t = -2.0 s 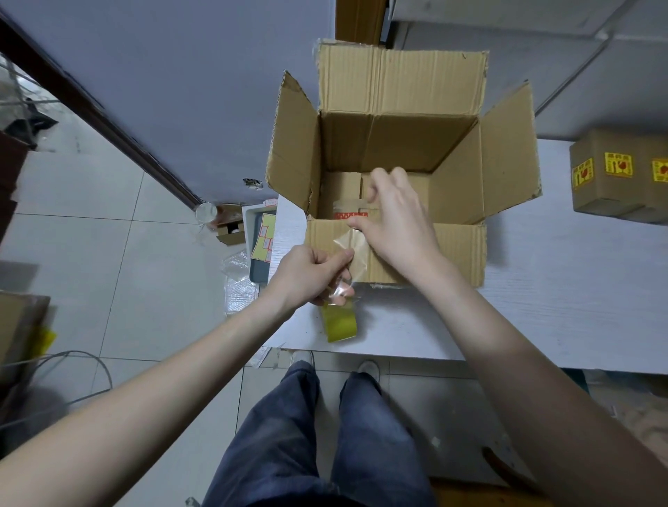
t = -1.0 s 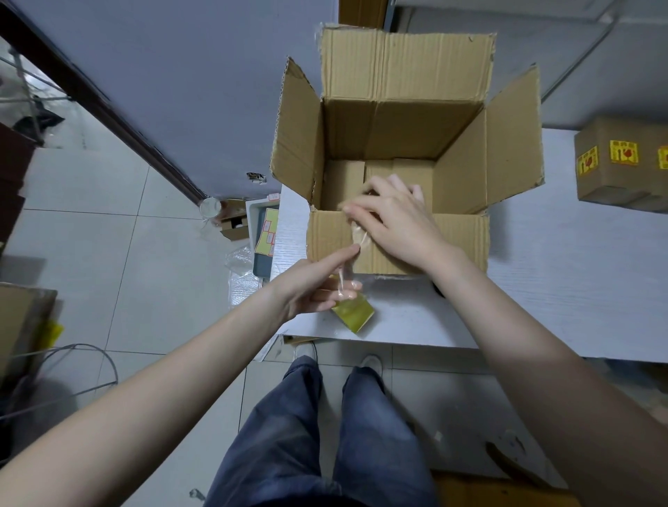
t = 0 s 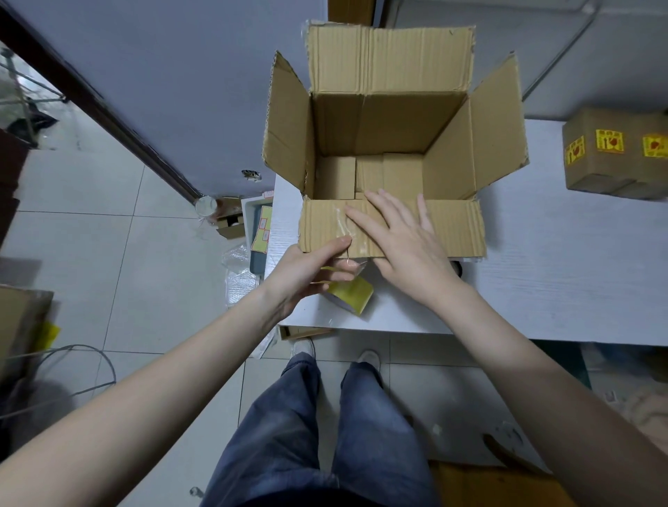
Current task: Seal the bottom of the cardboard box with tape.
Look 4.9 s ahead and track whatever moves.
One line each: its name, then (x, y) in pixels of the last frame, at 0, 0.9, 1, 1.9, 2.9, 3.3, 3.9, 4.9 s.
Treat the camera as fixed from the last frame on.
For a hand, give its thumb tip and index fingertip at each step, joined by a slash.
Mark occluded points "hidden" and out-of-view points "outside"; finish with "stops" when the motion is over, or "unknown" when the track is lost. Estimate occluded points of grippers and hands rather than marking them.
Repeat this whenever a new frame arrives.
large cardboard box with flaps: (390, 155) (392, 152) (393, 150) (396, 136) (401, 131) (397, 132) (394, 126) (393, 133)
yellow tape roll: (350, 293) (349, 272) (352, 270) (349, 235) (349, 235) (349, 235) (349, 235) (353, 252)
left hand: (350, 236)/(351, 248) (359, 249)/(363, 247) (358, 247)/(362, 244) (311, 206)/(341, 160) (348, 132)/(332, 118) (347, 190)/(356, 157) (340, 188)/(356, 156) (305, 225)/(352, 180)
right hand: (369, 250)/(348, 202) (374, 235)/(349, 188) (373, 234)/(349, 186) (370, 182)/(352, 180) (379, 182)/(381, 142) (378, 194)/(378, 160) (395, 195)/(392, 162) (345, 219)/(368, 244)

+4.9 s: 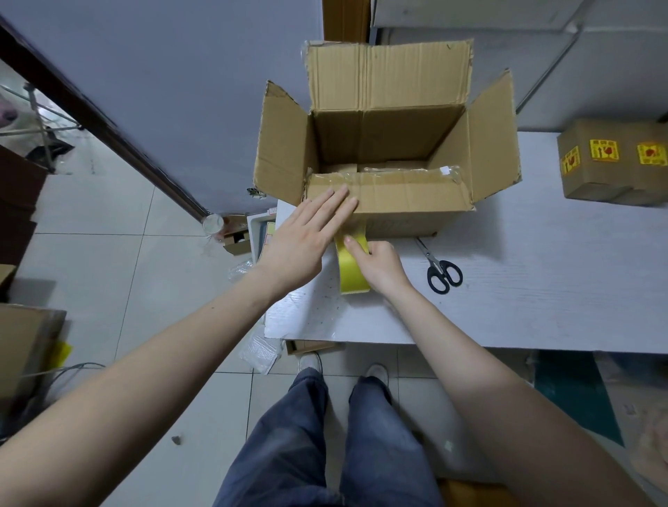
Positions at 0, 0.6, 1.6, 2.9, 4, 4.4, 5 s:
yellow tape roll: (353, 266) (353, 268) (348, 247) (347, 264) (349, 274) (341, 288) (344, 287)
black-handled scissors: (439, 269) (439, 269) (441, 266) (430, 260) (397, 244) (393, 249) (423, 278)
left hand: (306, 240)/(350, 197) (308, 234)/(352, 186) (401, 262)/(418, 234) (364, 249)/(353, 249) (365, 259)/(366, 262) (362, 279)/(356, 277) (354, 262)/(352, 279)
right hand: (344, 234)/(367, 258) (348, 255)/(357, 275) (441, 275)/(447, 268) (417, 287)/(439, 256) (392, 262)/(423, 234) (391, 271)/(412, 251) (433, 290)/(440, 267)

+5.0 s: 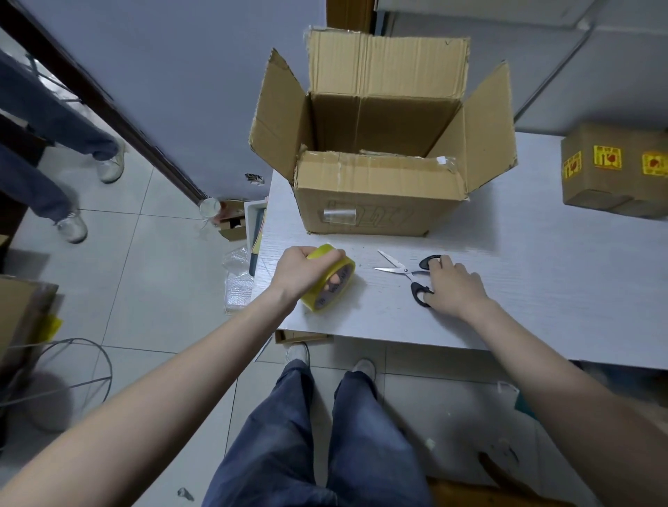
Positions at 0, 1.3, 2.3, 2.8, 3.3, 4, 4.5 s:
large cardboard box with flaps: (382, 144) (382, 144) (381, 140) (379, 141) (374, 136) (377, 132) (383, 132)
yellow tape roll: (328, 279) (321, 260) stops
left hand: (339, 254)/(336, 271) (306, 279)/(330, 280) (343, 196)/(328, 186) (333, 210)/(328, 182) (320, 199)/(327, 156) (353, 168)/(337, 118) (362, 144)/(330, 163)
right hand: (420, 288)/(429, 266) (410, 206)/(398, 204) (392, 194)/(389, 184) (375, 204)/(387, 182) (352, 204)/(353, 161) (394, 185)/(414, 115) (430, 160)/(431, 146)

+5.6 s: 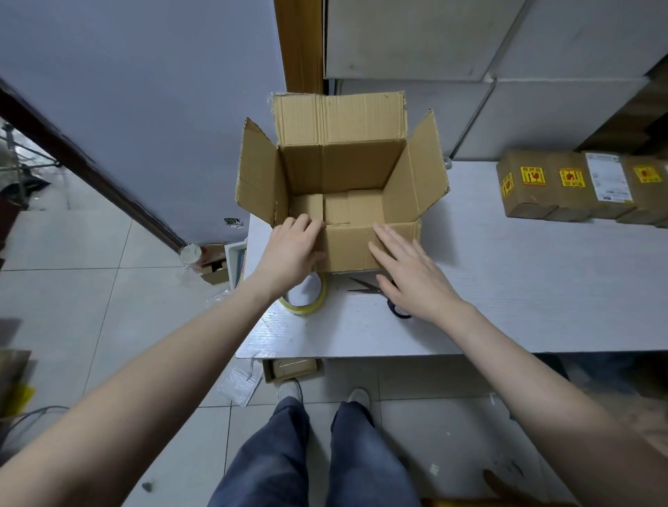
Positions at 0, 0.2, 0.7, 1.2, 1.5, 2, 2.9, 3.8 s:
left hand: (321, 251)/(320, 225) (322, 248)/(321, 222) (254, 228)/(276, 233) (305, 214)/(280, 153) (313, 202)/(311, 179) (264, 202)/(287, 175) (294, 186)/(262, 156) (264, 97)/(292, 109)
right hand: (378, 272)/(370, 240) (389, 266)/(372, 243) (403, 238)/(406, 236) (386, 208)/(411, 152) (370, 202)/(375, 179) (399, 199)/(385, 192) (390, 190)/(408, 156) (375, 186)/(373, 168)

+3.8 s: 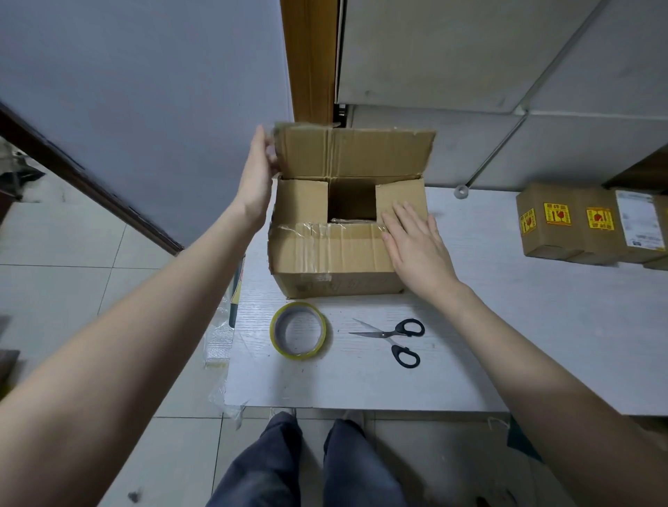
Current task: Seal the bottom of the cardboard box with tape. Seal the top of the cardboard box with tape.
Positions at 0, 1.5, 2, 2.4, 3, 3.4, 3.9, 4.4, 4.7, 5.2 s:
large cardboard box with flaps: (350, 216) (352, 239) (352, 256) stops
yellow tape roll: (299, 330) (299, 330) (299, 330) (299, 328) (332, 321) (345, 323) (357, 309) (367, 309) (368, 310) (361, 314)
left hand: (266, 128)/(298, 139) (322, 234)/(304, 193) (296, 308)/(295, 297) (279, 334)/(266, 327) (307, 310)/(307, 305) (316, 306)/(338, 275) (322, 286)/(341, 268) (332, 279)/(346, 265) (331, 280)/(345, 261) (326, 284)/(340, 271)
right hand: (386, 230)/(385, 207) (384, 230)/(388, 198) (386, 294)/(373, 278) (338, 345)/(323, 324) (343, 327)/(343, 321) (359, 339)/(348, 328) (368, 322)/(344, 305) (372, 327)/(347, 308) (371, 310)/(350, 313) (361, 323)/(333, 305)

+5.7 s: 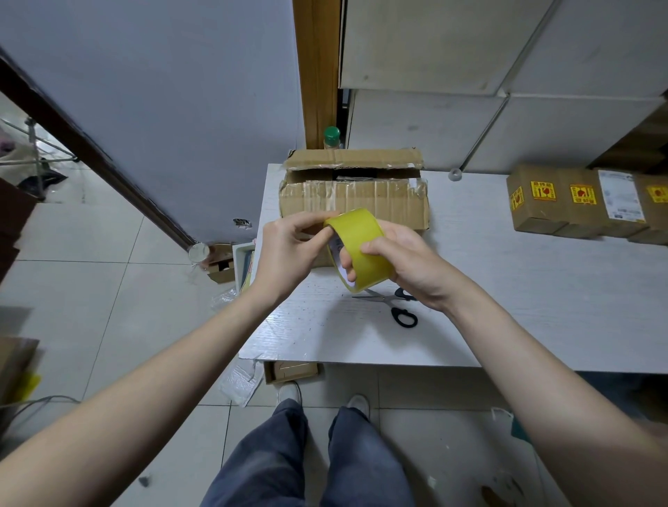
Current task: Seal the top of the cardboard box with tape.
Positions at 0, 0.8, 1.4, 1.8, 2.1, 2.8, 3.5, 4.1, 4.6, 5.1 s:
yellow tape roll: (360, 250) (355, 254) (354, 251) (366, 234) stops
left hand: (325, 229)/(339, 215) (326, 233)/(338, 220) (327, 232)/(337, 220) (345, 226)/(350, 210) (349, 228)/(349, 216) (351, 220)/(354, 201) (346, 222)/(344, 220) (341, 215)/(340, 222) (331, 215)/(331, 221) (343, 214)/(344, 200)
right hand: (358, 249)/(341, 248) (347, 258)/(331, 245) (344, 261)/(331, 243) (360, 260)/(350, 212) (359, 256)/(353, 210) (361, 251)/(357, 206) (354, 256)/(355, 208) (351, 259)/(356, 217) (348, 260)/(356, 221) (345, 249)/(354, 217)

